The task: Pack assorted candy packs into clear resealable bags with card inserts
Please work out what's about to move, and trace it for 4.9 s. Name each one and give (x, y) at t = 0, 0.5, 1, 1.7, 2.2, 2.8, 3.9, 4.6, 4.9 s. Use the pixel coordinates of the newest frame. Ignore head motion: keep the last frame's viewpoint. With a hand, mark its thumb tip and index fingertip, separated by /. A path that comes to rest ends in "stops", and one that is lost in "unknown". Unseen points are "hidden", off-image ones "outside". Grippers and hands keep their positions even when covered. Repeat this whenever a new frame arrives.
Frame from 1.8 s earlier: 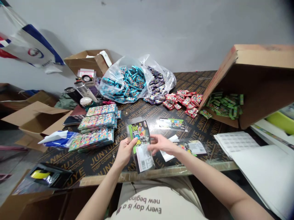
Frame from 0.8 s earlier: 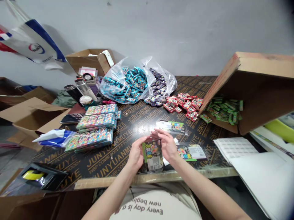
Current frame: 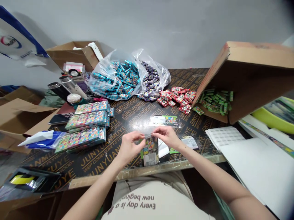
clear bag with card insert: (149, 150) (147, 149) (135, 137) (126, 139) (127, 139) (127, 139) (127, 138) (127, 142) (119, 148)
blue candy pack: hidden hidden hidden hidden hidden (137, 123) (137, 123) (135, 124) (133, 137)
handful of blue candy packs: hidden hidden hidden (122, 93) (129, 102) (133, 112) stops
left hand: (146, 140)/(147, 140) (141, 139)/(142, 135) (128, 139)/(116, 127) (139, 145)/(137, 127) (139, 142)/(138, 127) (140, 143)/(138, 127) (138, 143)/(137, 127) (138, 145)/(137, 130) (129, 132)/(130, 128)
right hand: (154, 134)/(151, 135) (158, 136)/(156, 134) (147, 135)/(149, 133) (116, 94)/(122, 87) (117, 100)/(123, 95) (124, 90)/(130, 88) (131, 95)/(135, 91) (141, 122)/(132, 114) (137, 139)/(123, 126)

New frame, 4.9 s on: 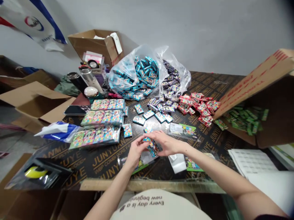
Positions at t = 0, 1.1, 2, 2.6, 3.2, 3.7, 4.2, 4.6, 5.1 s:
clear bag with card insert: (138, 159) (142, 161) (140, 159) (142, 161) (146, 157) (143, 160) (148, 164) (147, 167) (150, 163)
blue candy pack: (151, 147) (165, 154) hidden hidden hidden hidden hidden hidden hidden
purple candy pack: hidden hidden (169, 108) (168, 157) (168, 155) hidden hidden hidden hidden
red candy pack: hidden hidden hidden hidden hidden (209, 120) (180, 145) (174, 152) (170, 162)
left hand: (150, 143)/(150, 137) (153, 167)/(151, 142) (155, 161)/(151, 142) (163, 155)/(162, 147) (153, 165)/(152, 140) (150, 164)/(153, 145) (171, 149)/(171, 146) (170, 154)/(169, 154) (155, 173)/(156, 145)
right hand: (158, 153)/(145, 135) (172, 166)/(166, 146) (169, 114)/(168, 104) (172, 165)/(168, 142) (169, 172)/(168, 143) (201, 120)/(212, 111) (185, 141)/(180, 141) (175, 163)/(177, 143) (170, 177)/(168, 150)

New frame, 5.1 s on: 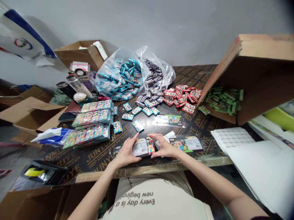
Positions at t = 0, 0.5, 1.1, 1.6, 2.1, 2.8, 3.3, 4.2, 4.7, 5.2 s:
clear bag with card insert: (133, 149) (131, 150) (132, 151) (131, 150) (132, 148) (145, 149) (147, 149) stops
green candy pack: (204, 110) (203, 113) (162, 146) (156, 139) (149, 143) hidden hidden hidden hidden hidden
white label sheet: (167, 139) (167, 139) (167, 139) (167, 139) (167, 139) (167, 139) (167, 139) (167, 139) (167, 139) (164, 148)
left hand: (139, 157)/(138, 133) (141, 151)/(140, 134) (164, 144)/(164, 144) (147, 152)/(144, 136) (139, 157)/(136, 133) (135, 133)/(138, 134) (142, 133)/(141, 131) (145, 139)/(151, 136) (145, 137)/(149, 135) (145, 138)/(147, 138)
right hand: (151, 158)/(148, 135) (192, 111)/(202, 104) (166, 136)/(163, 137) (157, 148)/(154, 133) (151, 154)/(147, 131) (149, 129)/(151, 122) (151, 129)/(150, 130) (161, 132)/(156, 125) (165, 136)/(165, 137) (166, 132)/(164, 133)

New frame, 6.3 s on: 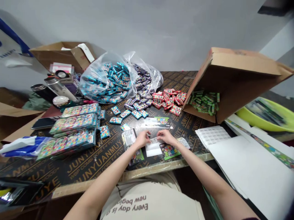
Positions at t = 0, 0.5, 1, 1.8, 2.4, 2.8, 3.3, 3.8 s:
clear bag with card insert: (132, 147) (132, 147) (132, 147) (135, 149) (134, 154) (134, 154) (134, 154) (121, 132)
left hand: (151, 142)/(151, 135) (151, 141)/(151, 134) (147, 138)/(150, 130) (131, 132)/(131, 130) (132, 138)/(134, 138) (130, 139)/(131, 138) (133, 138)/(130, 141) (102, 131)/(103, 130)
right hand: (158, 138)/(157, 137) (159, 133)/(158, 133) (152, 137)/(146, 131) (157, 124)/(161, 111) (140, 132)/(143, 116) (131, 136)/(130, 113) (129, 136)/(131, 115) (143, 129)/(152, 117)

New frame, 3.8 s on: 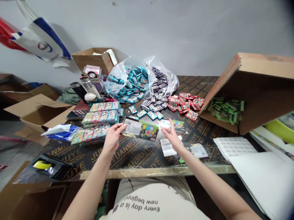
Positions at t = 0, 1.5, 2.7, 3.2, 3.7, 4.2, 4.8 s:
clear bag with card insert: (141, 130) (146, 152) (147, 152) (147, 152) (148, 152) (147, 152) (142, 149)
left hand: (127, 126)/(126, 126) (146, 136)/(146, 138) (146, 137)/(146, 138) (145, 143)/(148, 142) (147, 142)/(147, 144) (149, 143)/(146, 143) (140, 148)/(142, 144)
right hand: (162, 129)/(170, 119) (153, 136)/(156, 122) (154, 136)/(157, 124) (157, 145)/(158, 133) (148, 136)/(151, 137) (147, 138)/(149, 140) (159, 131)/(159, 122)

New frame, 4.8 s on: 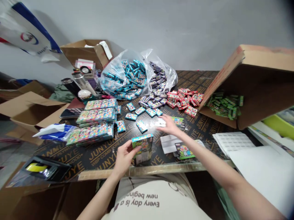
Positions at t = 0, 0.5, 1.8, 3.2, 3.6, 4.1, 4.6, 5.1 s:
clear bag with card insert: (143, 150) (90, 131) stops
clear bag with card insert: (172, 122) (174, 119) (148, 153) (154, 148) (154, 150) (154, 151) (148, 151) (138, 149)
blue candy pack: (142, 126) (142, 126) (142, 126) (142, 126) (142, 126) (142, 126) (143, 126) (148, 123)
left hand: (141, 147)/(142, 142) (105, 139)/(107, 130) (150, 144)/(152, 139) (145, 134)/(152, 135) (152, 140)/(152, 137) (152, 144)/(154, 143) (139, 139)/(140, 139) (123, 147)/(121, 140)
right hand: (160, 128)/(159, 119) (182, 122)/(174, 120) (156, 138)/(158, 119) (157, 131)/(154, 131) (159, 137)/(156, 134) (159, 141)/(155, 139) (147, 133)/(140, 119) (153, 129)/(146, 117)

